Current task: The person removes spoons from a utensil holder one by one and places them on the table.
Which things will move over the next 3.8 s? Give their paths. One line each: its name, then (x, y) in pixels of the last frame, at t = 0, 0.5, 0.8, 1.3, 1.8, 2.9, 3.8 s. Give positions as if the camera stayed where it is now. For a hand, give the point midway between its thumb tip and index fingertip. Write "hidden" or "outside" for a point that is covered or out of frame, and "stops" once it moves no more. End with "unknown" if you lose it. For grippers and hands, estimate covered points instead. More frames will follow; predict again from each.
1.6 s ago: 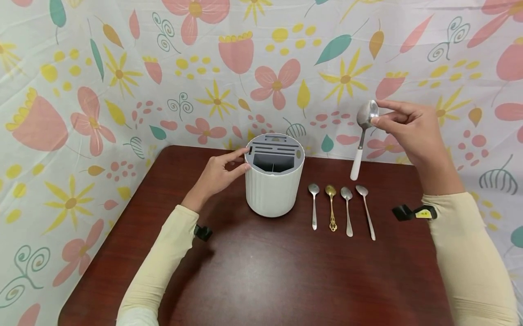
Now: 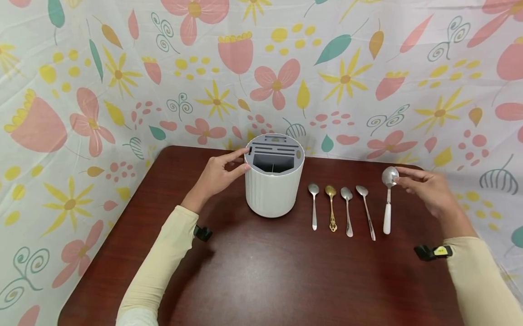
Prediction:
white-handled spoon: (389, 200) (391, 205) (391, 205) (390, 207) (387, 210) (385, 215) (385, 215)
right hand: (403, 173) (405, 180) (407, 180) (405, 182) (398, 185) (393, 190) (399, 195)

